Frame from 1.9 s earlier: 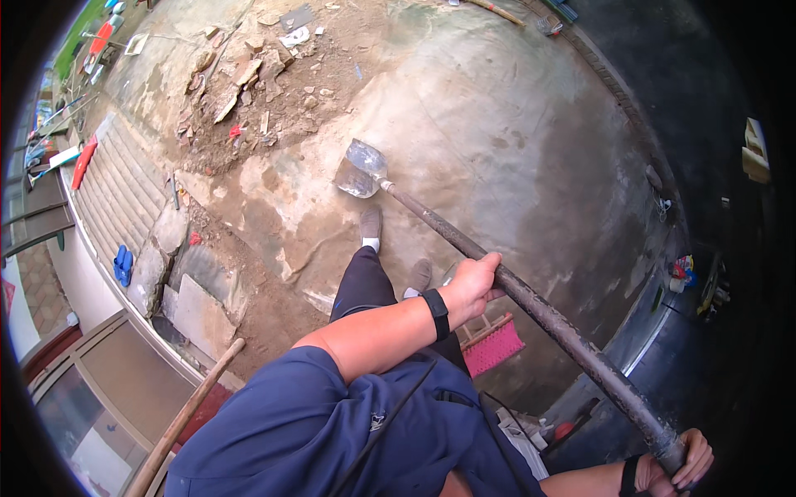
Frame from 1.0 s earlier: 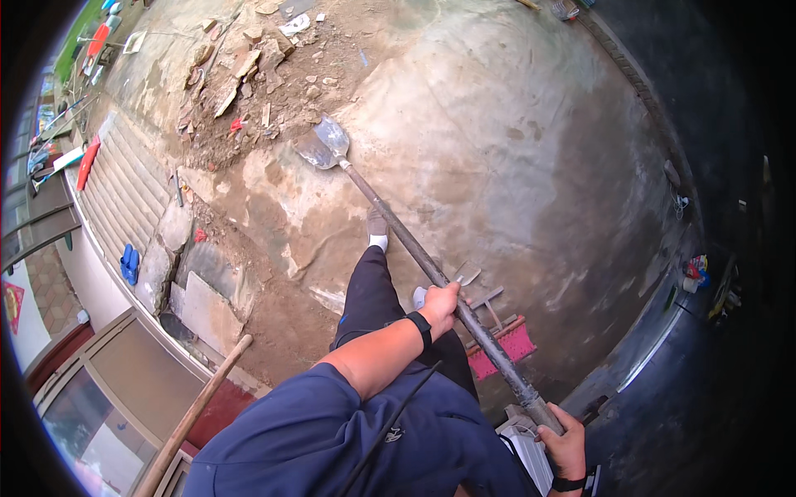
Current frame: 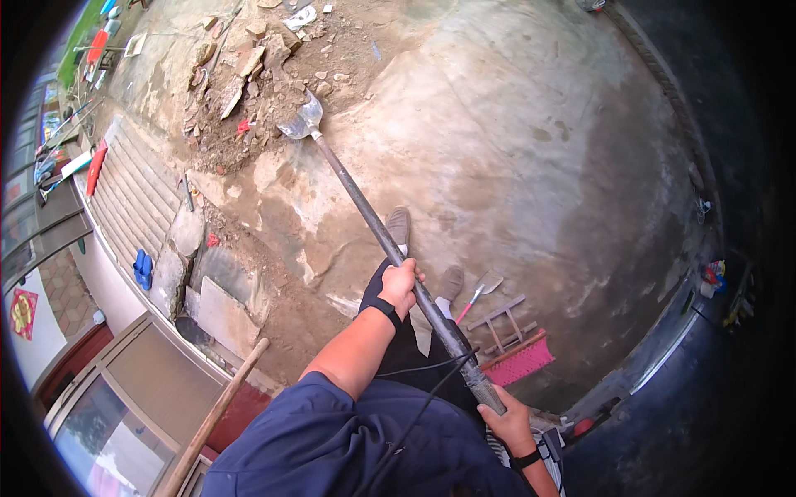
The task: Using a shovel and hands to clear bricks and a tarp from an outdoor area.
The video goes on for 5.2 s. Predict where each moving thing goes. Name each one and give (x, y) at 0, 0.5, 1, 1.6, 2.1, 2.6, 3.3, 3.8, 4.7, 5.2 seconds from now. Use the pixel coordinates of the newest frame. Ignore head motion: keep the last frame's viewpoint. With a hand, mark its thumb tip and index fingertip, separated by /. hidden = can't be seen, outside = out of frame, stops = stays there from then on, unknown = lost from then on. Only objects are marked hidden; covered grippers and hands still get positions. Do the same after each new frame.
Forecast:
long-handled metal shovel: (379, 232) (365, 222) (356, 212) (315, 155) (429, 265) (422, 250) (409, 218) (402, 214) (327, 165) (406, 246)
left hand: (415, 262)/(413, 265) (409, 265)/(408, 267) (411, 266)/(409, 268) (332, 146)/(334, 151) (480, 341)/(480, 344) (465, 301)/(464, 304) (458, 272)/(457, 277) (453, 273)/(451, 278) (358, 179)/(359, 185) (461, 312)/(462, 317)
right hand: (481, 409)/(491, 387) (470, 413)/(485, 390) (466, 417)/(477, 396) (446, 370)/(445, 348) (522, 487)/(528, 475) (520, 457)/(524, 443) (503, 420)/(516, 401) (500, 424)/(515, 402) (432, 344)/(445, 319) (513, 454)/(517, 437)

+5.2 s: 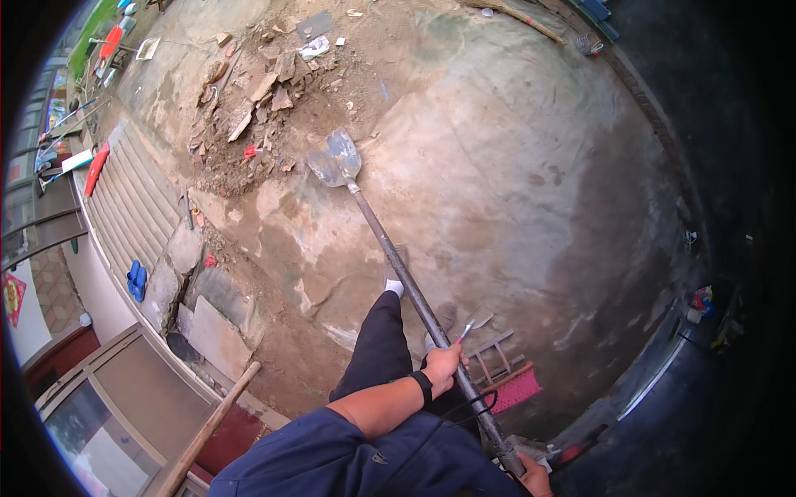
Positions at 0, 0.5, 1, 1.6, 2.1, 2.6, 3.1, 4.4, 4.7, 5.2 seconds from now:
long-handled metal shovel: (410, 286) (407, 285) (407, 268) (380, 227) (375, 217) (364, 202) (344, 183) (426, 80) (397, 112) (395, 161)
left hand: (458, 346)/(459, 351) (449, 340)/(449, 344) (445, 314)/(445, 319) (418, 266)/(419, 270) (419, 272)/(419, 277) (414, 264)/(412, 268) (380, 218)/(381, 223) (266, 82)/(264, 88) (291, 61)/(290, 57) (291, 66)/(295, 62)
right hand: (506, 472)/(509, 458) (490, 470)/(497, 454) (485, 451)/(494, 435) (466, 409)/(479, 389) (459, 414)/(472, 394) (446, 372)/(448, 357) (406, 315)/(411, 301) (703, 86)/(693, 88) outside outside

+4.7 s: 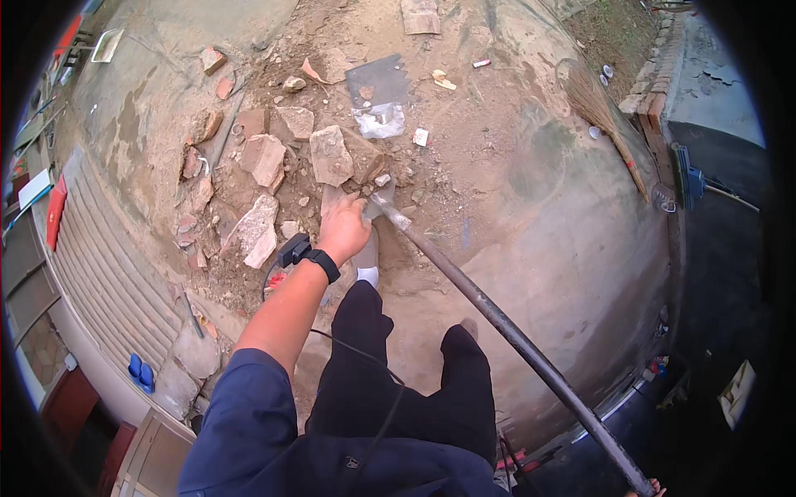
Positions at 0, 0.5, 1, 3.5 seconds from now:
long-handled metal shovel: (491, 313) (460, 325) (460, 337) (489, 290)
flat pale concrete chunk: (330, 154) (322, 153) (288, 176) (288, 176)
left hand: (366, 221)/(360, 202) (342, 178)/(346, 167) (367, 166)/(339, 173) (401, 213)/(407, 233)

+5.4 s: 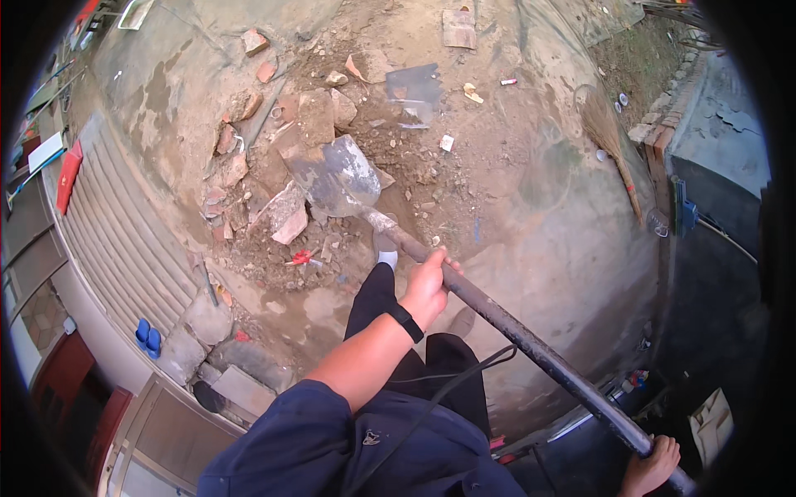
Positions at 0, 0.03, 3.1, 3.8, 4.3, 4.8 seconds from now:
long-handled metal shovel: (479, 302) (477, 298) (700, 115) hidden hidden hidden
large brown brick: (316, 116) (316, 116) (297, 302) (345, 236) outside hidden
left hand: (453, 259)/(454, 264) (447, 251)/(448, 256) (293, 321)/(279, 312) (323, 285)/(293, 287) (308, 102)/(282, 112) outside

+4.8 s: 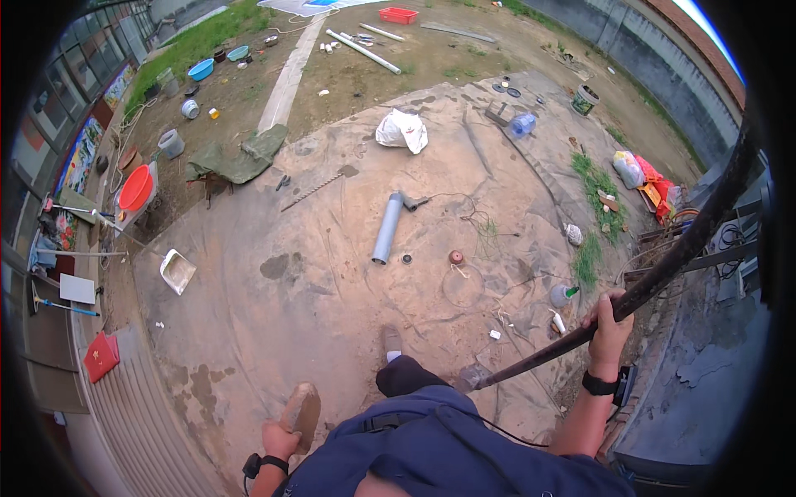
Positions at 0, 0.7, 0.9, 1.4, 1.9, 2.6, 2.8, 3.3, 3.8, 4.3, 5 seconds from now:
long-handled metal shovel: (616, 311) (450, 62) (429, 36) (417, 3) outside outside outside outside outside outside outside
large brown brick: (300, 416) (260, 252) (257, 216) (274, 131) (308, 78) (360, 43) (375, 35) (403, 21) (412, 13) (419, 6) outside
left hand: (300, 438)/(287, 435) (258, 297)/(246, 296) (245, 227)/(234, 226) (265, 133)/(257, 134) (300, 78)/(294, 77) (359, 41)/(351, 42) (371, 43)/(365, 45) (400, 19)/(396, 20) (415, 17)/(410, 18) (419, 5)/(414, 5) (420, 4)/(416, 4)
right hand: (604, 294)/(604, 295) (458, 43)/(461, 45) (439, 16)/(443, 19) outside outside outside outside outside outside outside outside

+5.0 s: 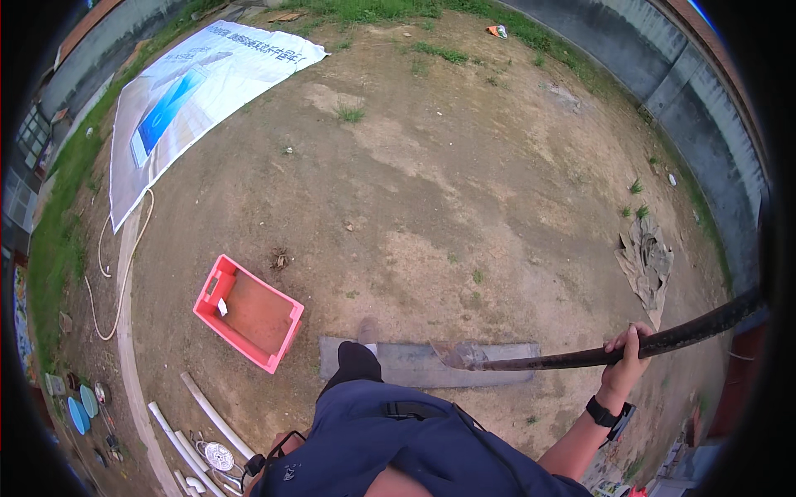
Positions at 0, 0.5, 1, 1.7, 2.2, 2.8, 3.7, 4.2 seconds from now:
long-handled metal shovel: (616, 354) (559, 121) (501, 43) outside outside outside outside outside
large brown brick: (290, 384) (292, 235) (298, 177) (325, 58) (316, 36) (310, 19) (284, 10) hidden
left hand: (303, 441)/(287, 437) (288, 257)/(271, 253) (319, 175)/(306, 178) (324, 58)/(314, 59) (325, 52)/(317, 56) (310, 18)/(304, 20) (286, 8)/(280, 10) (272, 12)/(267, 16)
right hand: (633, 326)/(634, 323) (557, 109)/(560, 109) (500, 37)/(502, 38) outside outside outside outside outside

